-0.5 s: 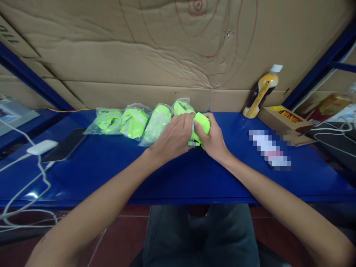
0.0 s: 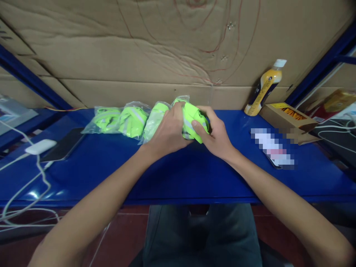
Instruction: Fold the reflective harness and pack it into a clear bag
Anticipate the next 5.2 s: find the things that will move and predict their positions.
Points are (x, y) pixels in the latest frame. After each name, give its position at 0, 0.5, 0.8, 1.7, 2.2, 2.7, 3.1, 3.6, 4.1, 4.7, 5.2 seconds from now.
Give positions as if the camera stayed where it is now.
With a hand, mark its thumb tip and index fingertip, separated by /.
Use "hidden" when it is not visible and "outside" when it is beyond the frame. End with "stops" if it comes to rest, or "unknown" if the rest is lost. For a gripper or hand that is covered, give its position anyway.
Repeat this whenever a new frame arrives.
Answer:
folded neon reflective harness: (192, 122) (194, 131) (195, 131) (185, 122) (192, 150) (196, 150) (190, 127) (196, 123) (207, 114) (213, 114) (211, 113)
clear plastic bag: (186, 125) (191, 133) (192, 131) (195, 123) (190, 143) (193, 144) (187, 121) (195, 117) (208, 107) (213, 111) (210, 110)
bagged neon harness: (180, 102) (180, 102) (180, 102) (180, 102) (180, 102) (180, 102) (180, 102) (180, 102) (179, 109) (185, 113) (188, 112)
left hand: (192, 136)/(190, 108) (191, 137)/(195, 116) (194, 137)/(194, 108) (205, 135)/(196, 100) (204, 127)/(197, 131) (205, 128)/(201, 126) (191, 111)/(183, 111) (200, 123)/(195, 120) (193, 116)/(190, 109) (194, 132)/(192, 117) (194, 130)/(200, 117)
right hand: (192, 123)/(193, 113) (190, 130)/(183, 125) (189, 132)/(185, 120) (192, 130)/(189, 119) (200, 121)/(199, 134) (198, 122)/(201, 129) (192, 127)/(195, 120) (196, 124)/(197, 121) (211, 105)/(209, 108) (213, 109)/(221, 106) (207, 115)/(215, 107)

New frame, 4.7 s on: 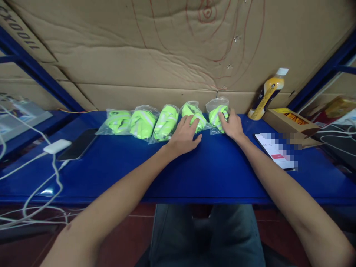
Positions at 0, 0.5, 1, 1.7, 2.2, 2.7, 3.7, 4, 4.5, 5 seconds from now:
folded neon reflective harness: (219, 118) (216, 117) (230, 119) (243, 120) stops
clear plastic bag: (218, 114) (216, 114) (229, 116) (241, 116) stops
bagged neon harness: (193, 116) (196, 116) (210, 115) (218, 117) stops
bagged neon harness: (165, 123) (165, 123) (165, 123) (171, 121) (194, 117) (201, 118) stops
bagged neon harness: (117, 122) (117, 122) (117, 122) (117, 122) (117, 122) (117, 122) (117, 122) (120, 123) (161, 120) hidden
left hand: (201, 135)/(199, 120) (200, 132)/(206, 121) (216, 131)/(222, 119) (181, 123)/(175, 104) (210, 113)/(207, 108) unknown
right hand: (219, 113)/(226, 110) (213, 118)/(220, 111) (227, 117)/(236, 117) (218, 117)/(227, 107) (218, 117)/(225, 109) (218, 117)/(226, 111) stops

